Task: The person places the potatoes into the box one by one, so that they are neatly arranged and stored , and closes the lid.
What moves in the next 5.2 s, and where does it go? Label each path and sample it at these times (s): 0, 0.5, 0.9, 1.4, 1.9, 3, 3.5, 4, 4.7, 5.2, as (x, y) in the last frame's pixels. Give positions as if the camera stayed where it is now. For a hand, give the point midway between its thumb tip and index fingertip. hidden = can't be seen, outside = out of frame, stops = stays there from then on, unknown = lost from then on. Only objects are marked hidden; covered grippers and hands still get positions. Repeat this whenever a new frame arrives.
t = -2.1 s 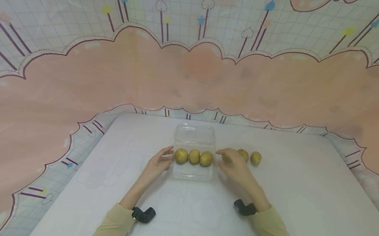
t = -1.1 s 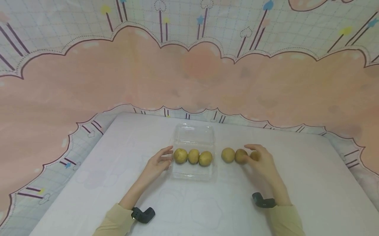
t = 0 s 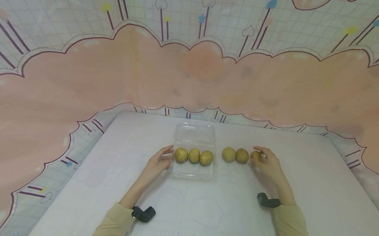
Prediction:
small oval yellow potato: (256, 157) (256, 157) (256, 157) (257, 157) (255, 154) (239, 151) (223, 151) (212, 154) (197, 159) (187, 163)
right hand: (249, 153) (249, 155) (249, 156) (250, 155) (248, 152) (232, 150) (217, 150) (205, 153) (190, 158) (180, 163)

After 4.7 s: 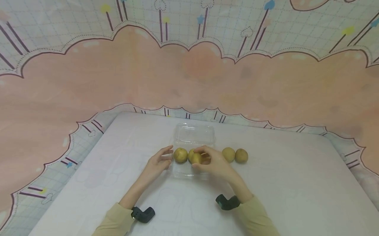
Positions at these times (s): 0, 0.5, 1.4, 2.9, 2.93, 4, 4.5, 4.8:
small oval yellow potato: (197, 159) (187, 164) (177, 167) (181, 168) stops
right hand: (189, 159) (179, 164) (174, 163) (189, 160) (190, 160) (226, 150) (236, 149) (238, 150)

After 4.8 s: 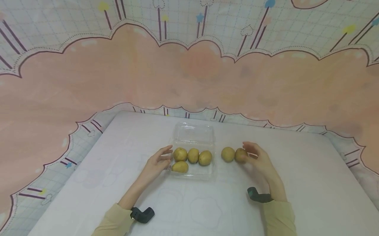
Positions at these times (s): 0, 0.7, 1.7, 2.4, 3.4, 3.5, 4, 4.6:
round brownish potato: (241, 155) (241, 155) (241, 156) (241, 155) (230, 154) (228, 154) (218, 157) (206, 160)
right hand: (238, 149) (237, 153) (238, 155) (237, 152) (226, 153) (224, 153) (213, 156) (201, 161)

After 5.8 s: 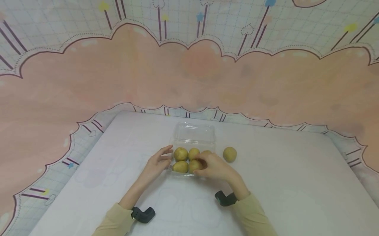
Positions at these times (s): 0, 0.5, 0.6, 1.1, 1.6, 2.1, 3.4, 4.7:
right hand: (190, 166) (190, 166) (190, 166) (191, 164) (197, 160) (207, 156) (224, 148) (223, 153)

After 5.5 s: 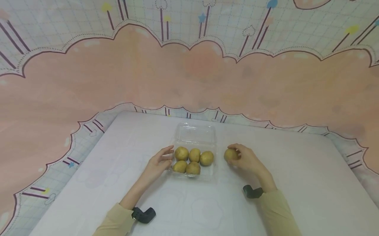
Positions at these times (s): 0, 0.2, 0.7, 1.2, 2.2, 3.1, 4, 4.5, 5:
round yellow potato: (231, 155) (231, 156) (231, 156) (228, 156) (214, 163) (208, 166) (206, 169) stops
left hand: (169, 154) (169, 154) (169, 154) (169, 154) (169, 154) (169, 154) (169, 154) (168, 153) (165, 147)
right hand: (225, 154) (225, 155) (226, 156) (222, 156) (209, 162) (201, 166) (203, 165) (206, 160) (213, 154)

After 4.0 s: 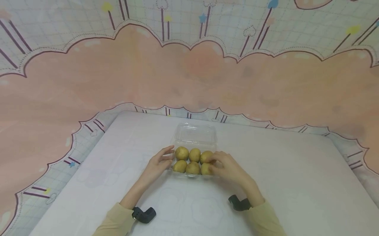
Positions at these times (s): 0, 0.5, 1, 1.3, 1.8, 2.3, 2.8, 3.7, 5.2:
left hand: (169, 154) (169, 153) (166, 147) (166, 141) (169, 133) (172, 132) (172, 127) (172, 125) (166, 142)
right hand: (203, 165) (207, 160) (213, 154) (218, 147) (217, 141) (214, 140) (214, 137) (216, 135) (219, 144)

